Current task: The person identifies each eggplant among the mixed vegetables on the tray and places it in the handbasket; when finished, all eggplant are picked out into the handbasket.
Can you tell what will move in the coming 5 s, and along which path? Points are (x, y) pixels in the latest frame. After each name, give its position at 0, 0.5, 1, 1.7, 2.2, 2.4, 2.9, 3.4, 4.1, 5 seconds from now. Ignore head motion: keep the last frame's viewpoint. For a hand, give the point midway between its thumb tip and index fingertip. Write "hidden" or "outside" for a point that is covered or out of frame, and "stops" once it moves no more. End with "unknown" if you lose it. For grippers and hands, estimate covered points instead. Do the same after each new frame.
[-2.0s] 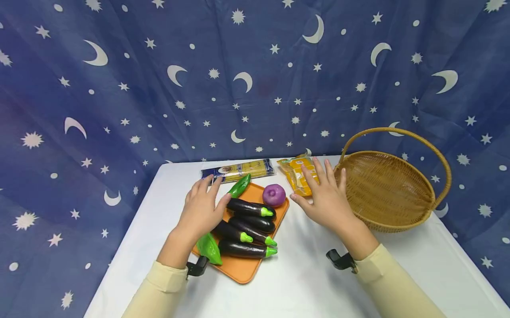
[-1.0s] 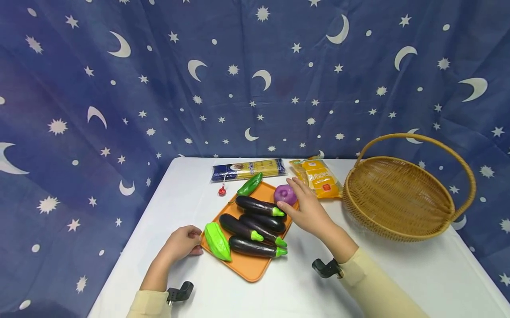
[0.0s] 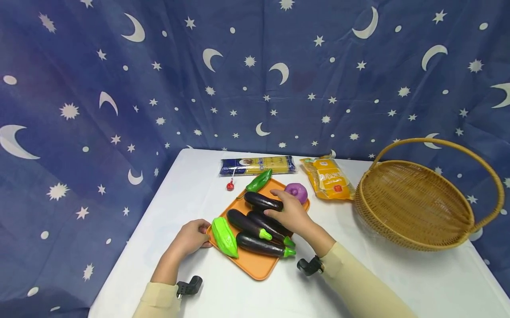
dark purple eggplant: (265, 202) (264, 203) (264, 202) (269, 196) (277, 193) (280, 192) (289, 187) (302, 185) (322, 179) (355, 179)
right hand: (266, 200) (266, 203) (266, 203) (272, 198) (279, 194) (282, 194) (293, 190) (305, 188) (326, 182) (358, 183)

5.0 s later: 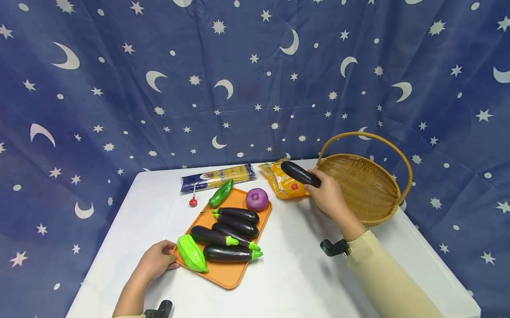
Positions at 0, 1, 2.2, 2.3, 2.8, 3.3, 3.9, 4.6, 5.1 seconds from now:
dark purple eggplant: (303, 175) (336, 177) (341, 192) (341, 194) (342, 200) (342, 202) (338, 206) stops
right hand: (306, 178) (338, 180) (344, 197) (345, 198) (350, 206) (349, 206) (343, 185) (327, 175) (311, 172)

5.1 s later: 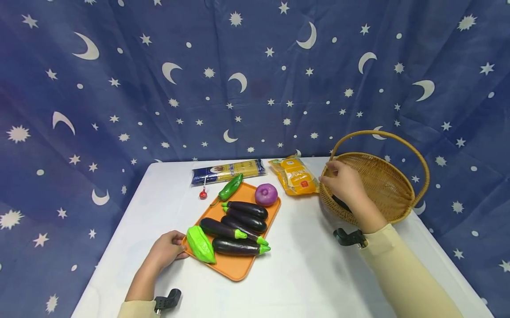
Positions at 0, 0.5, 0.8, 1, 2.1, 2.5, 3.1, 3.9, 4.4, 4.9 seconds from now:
dark purple eggplant: (221, 229) (221, 229) (221, 229) (221, 229) (221, 229) (221, 229) (220, 229) (220, 229) (221, 228) (226, 216)
right hand: (322, 171) (299, 176) (286, 183) (279, 188) (240, 214) (231, 221) (228, 226) (227, 229) (228, 226) (237, 217)

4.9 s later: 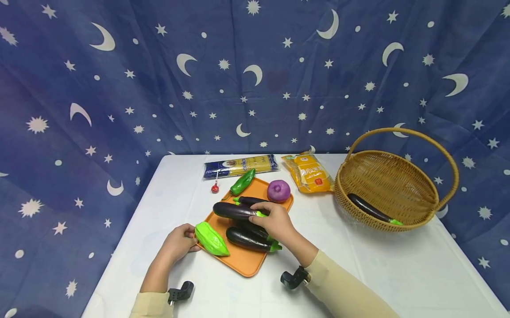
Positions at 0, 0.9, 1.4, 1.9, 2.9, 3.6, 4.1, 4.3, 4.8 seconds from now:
dark purple eggplant: (237, 212) (261, 187) (280, 177) (305, 172) (349, 165) (379, 175) (372, 193) (368, 198) (368, 204)
right hand: (249, 214) (275, 193) (294, 185) (317, 180) (362, 175) (392, 184) (386, 198) (382, 201) (378, 205)

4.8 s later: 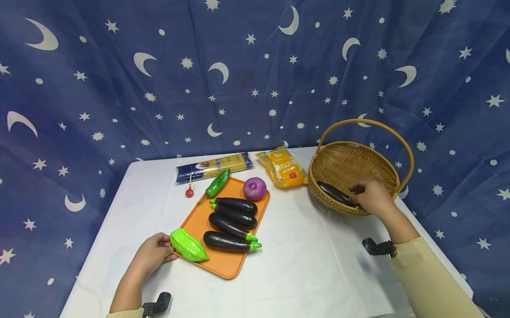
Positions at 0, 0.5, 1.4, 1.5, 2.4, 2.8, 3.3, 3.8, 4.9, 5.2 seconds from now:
dark purple eggplant: (229, 242) (229, 242) (229, 242) (229, 242) (229, 242) (227, 241) (225, 244) (224, 245) (239, 210) (249, 201)
right hand: (348, 193) (338, 181) (282, 188) (276, 190) (235, 226) (226, 238) (222, 244) (223, 246) (241, 213) (252, 204)

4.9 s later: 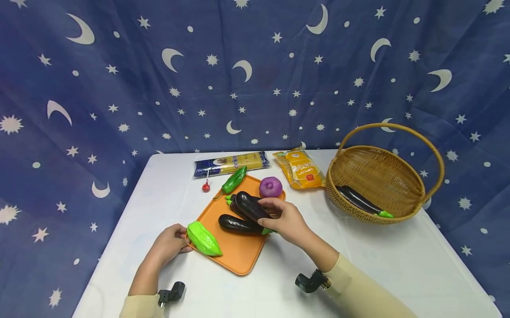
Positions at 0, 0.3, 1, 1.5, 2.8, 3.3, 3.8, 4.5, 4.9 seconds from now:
dark purple eggplant: (254, 208) (265, 200) (292, 181) (309, 174) (343, 169) (348, 172) (351, 176) (348, 186) (348, 191)
right hand: (258, 212) (268, 203) (295, 186) (312, 179) (345, 173) (351, 176) (355, 180) (353, 188) (350, 191)

